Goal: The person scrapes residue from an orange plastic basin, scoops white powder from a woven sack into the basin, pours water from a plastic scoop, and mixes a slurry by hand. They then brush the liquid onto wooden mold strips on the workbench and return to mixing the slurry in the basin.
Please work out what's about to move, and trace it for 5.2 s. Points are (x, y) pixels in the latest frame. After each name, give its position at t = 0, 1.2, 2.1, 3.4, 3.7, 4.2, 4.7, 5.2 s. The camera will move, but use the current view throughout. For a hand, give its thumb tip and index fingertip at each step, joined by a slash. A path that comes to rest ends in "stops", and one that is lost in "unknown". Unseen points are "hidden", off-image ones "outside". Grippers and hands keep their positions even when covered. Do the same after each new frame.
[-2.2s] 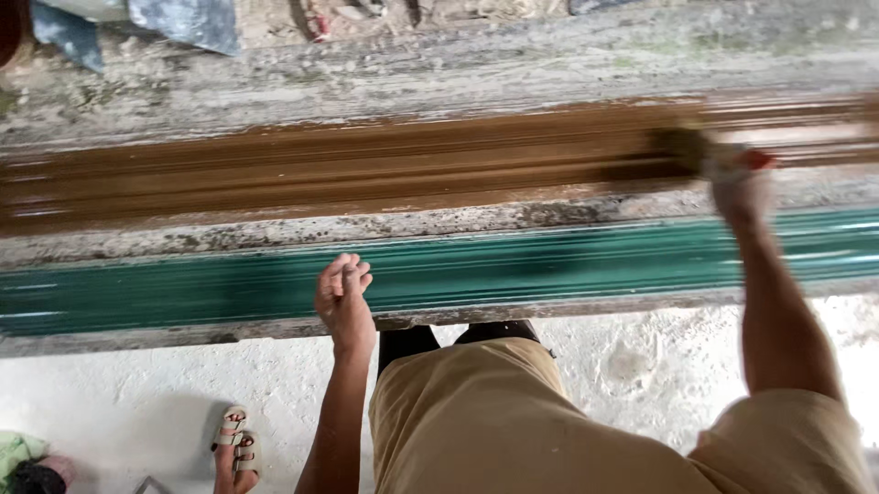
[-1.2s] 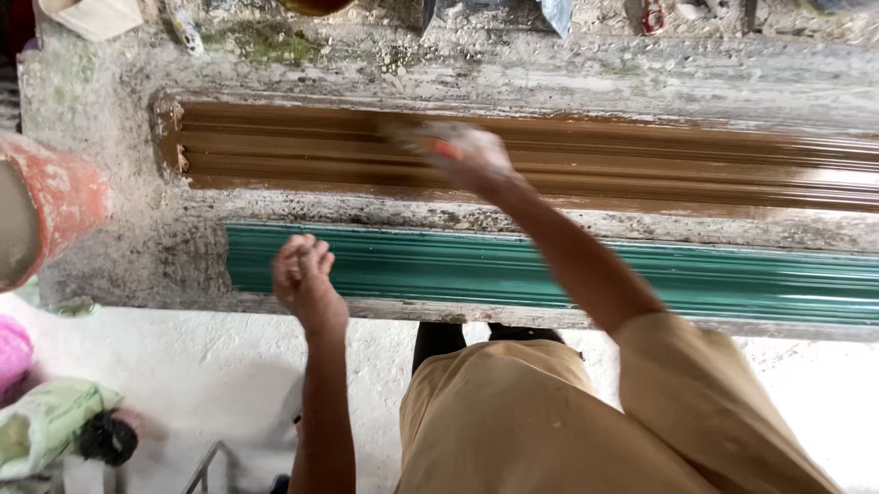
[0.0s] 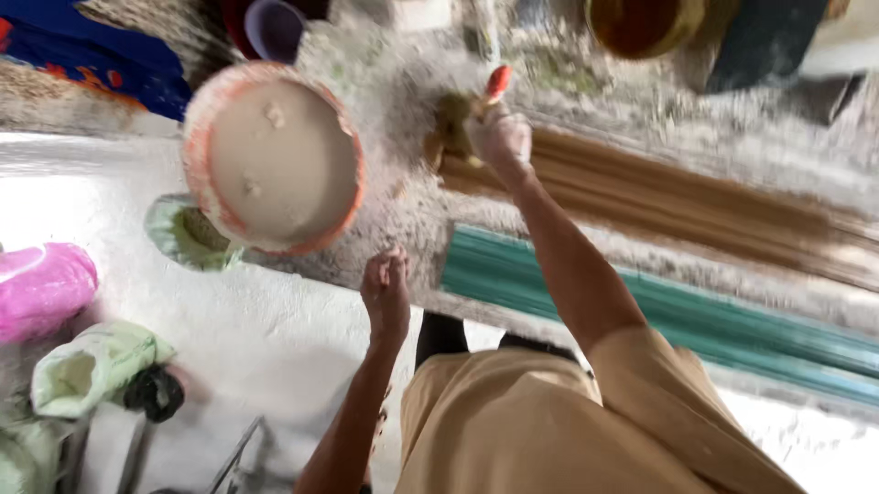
paintbrush with red-tipped handle: (479, 108) (658, 234) (648, 22) hidden hidden hidden hidden hidden
small white plastic scoop container: (420, 12) (420, 12) (420, 12) (246, 327) (182, 315) (140, 279) (190, 245) (196, 241)
left hand: (396, 260)/(398, 255) (412, 238)/(413, 232) (390, 307)/(390, 301) (307, 326)/(237, 298) (210, 305)/(201, 282) (173, 263)/(189, 258) (220, 232)/(229, 250) (237, 231)/(242, 247)
right hand: (471, 110)/(477, 106) (652, 236)/(669, 238) (614, 2)/outside (287, 321)/(292, 314) (207, 281)/(199, 290) (171, 256)/(164, 258) (224, 226)/(240, 230) (223, 230)/(235, 237)

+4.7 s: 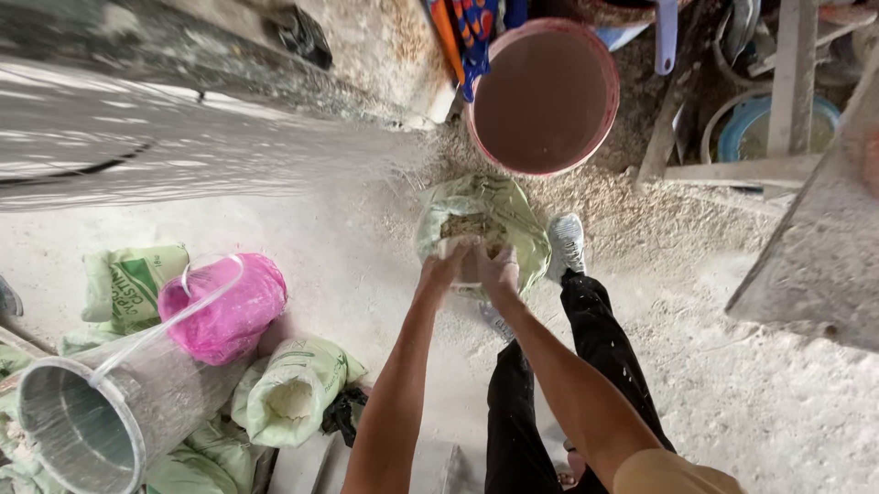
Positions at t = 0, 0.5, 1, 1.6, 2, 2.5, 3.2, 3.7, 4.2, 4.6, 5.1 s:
small white plastic scoop container: (466, 261) (470, 256) (474, 251) (441, 259) (474, 268) (497, 244) outside (495, 231) (446, 178) (637, 148) (697, 176)
left hand: (470, 240)/(467, 261) (485, 238)/(474, 255) (465, 237)/(485, 237) (436, 231)/(450, 243) (448, 230)/(451, 250) (402, 234)/(403, 244) (464, 304)/(449, 284) (498, 329)/(502, 322) (452, 395)/(446, 381) (425, 410)/(422, 406) (424, 383)/(426, 375)
right hand: (476, 232)/(483, 236) (484, 238)/(475, 245) (495, 225)/(502, 208) (565, 241)/(606, 214) (489, 254)/(488, 261) (516, 308)/(502, 293) (836, 435)/(862, 434) (510, 294)/(532, 272) (466, 208)/(479, 200) (604, 159)/(619, 161) (604, 169)/(626, 170)

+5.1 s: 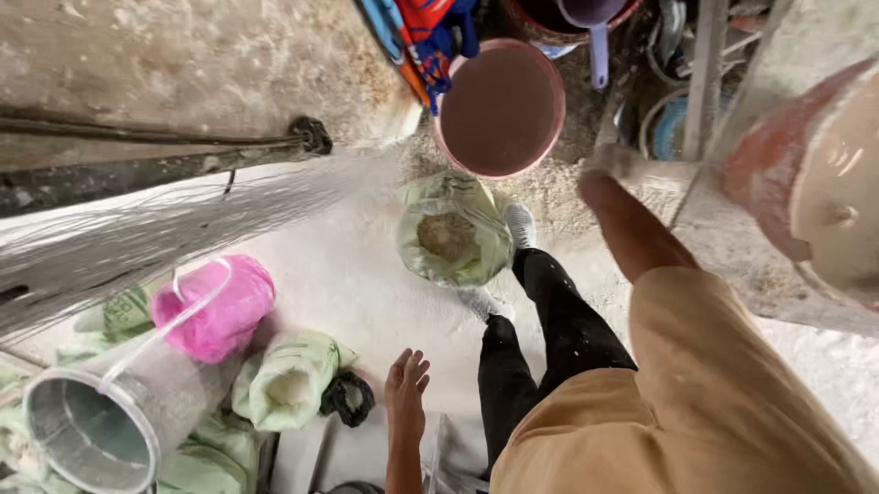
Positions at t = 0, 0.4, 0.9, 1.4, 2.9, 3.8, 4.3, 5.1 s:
small white plastic scoop container: (635, 167) (547, 179) (504, 253) (659, 242) (626, 286) (626, 272) (636, 294) (693, 320)
left hand: (412, 361)/(413, 354) (403, 352)/(400, 342) (416, 325)/(416, 310) (467, 320)/(463, 320) (567, 315)/(550, 288) (605, 305)/(567, 273) (642, 285)/(621, 255) (703, 314)/(662, 289)
right hand: (557, 163)/(576, 163) (509, 173)/(518, 185) (557, 225)/(516, 230) (657, 252)/(648, 238) (633, 304)/(641, 256) (669, 270)/(636, 258) (844, 265)/(822, 248) outside

